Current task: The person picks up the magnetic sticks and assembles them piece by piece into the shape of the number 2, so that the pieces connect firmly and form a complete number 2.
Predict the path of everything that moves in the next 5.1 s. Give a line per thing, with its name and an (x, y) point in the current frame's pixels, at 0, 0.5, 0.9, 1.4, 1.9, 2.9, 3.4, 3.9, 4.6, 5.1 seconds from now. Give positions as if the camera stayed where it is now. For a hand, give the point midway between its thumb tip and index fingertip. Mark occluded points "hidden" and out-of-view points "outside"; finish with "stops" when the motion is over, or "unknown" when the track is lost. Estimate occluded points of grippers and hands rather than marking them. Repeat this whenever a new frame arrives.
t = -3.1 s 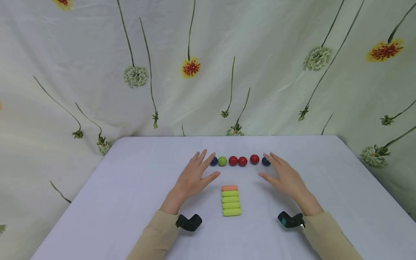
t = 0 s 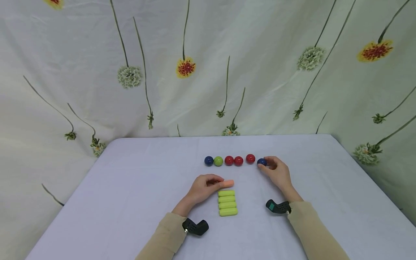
blue magnetic ball: (262, 163) (258, 167) (252, 172) (248, 174) (244, 176) (243, 179) stops
right hand: (253, 161) (248, 165) (243, 170) (239, 173) (235, 175) (234, 177) stops

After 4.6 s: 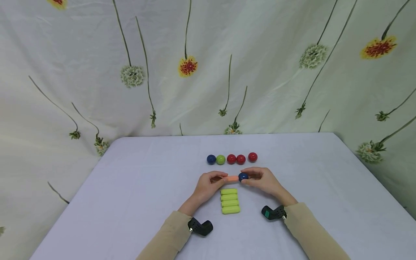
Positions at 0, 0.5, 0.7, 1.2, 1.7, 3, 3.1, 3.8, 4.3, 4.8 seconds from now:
blue magnetic ball: (211, 160) (211, 160) (211, 160) (211, 160) (211, 160) (211, 159) (210, 160) (210, 164) (213, 170) (216, 173)
left hand: (220, 177) (218, 175) (214, 171) (203, 162) (202, 158) (204, 158) (204, 158) (204, 163) (207, 168) (209, 172)

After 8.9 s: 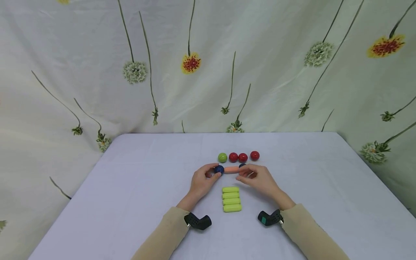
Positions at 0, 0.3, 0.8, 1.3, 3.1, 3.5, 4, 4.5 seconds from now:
lime green magnetic stick: (231, 190) (231, 190) (230, 190) (232, 190) (247, 182) stops
right hand: (229, 175) (224, 182) (222, 187) (223, 189) (238, 179) stops

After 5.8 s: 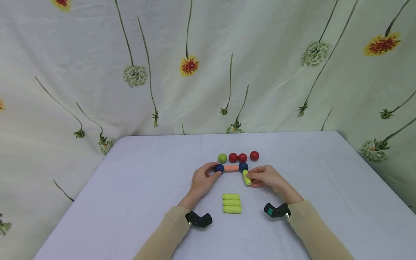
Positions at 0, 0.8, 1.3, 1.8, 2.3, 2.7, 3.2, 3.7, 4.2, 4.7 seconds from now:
right hand: (238, 174) (239, 173) (238, 173) (238, 172) (238, 173) (244, 167) (249, 157) stops

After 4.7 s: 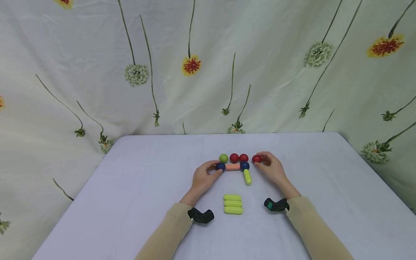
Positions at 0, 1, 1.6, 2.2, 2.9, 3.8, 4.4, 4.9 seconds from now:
red magnetic ball: (257, 159) (258, 169) (258, 171) (258, 179) (257, 184) (255, 188) stops
right hand: (248, 158) (249, 167) (250, 170) (249, 178) (249, 183) (246, 187) stops

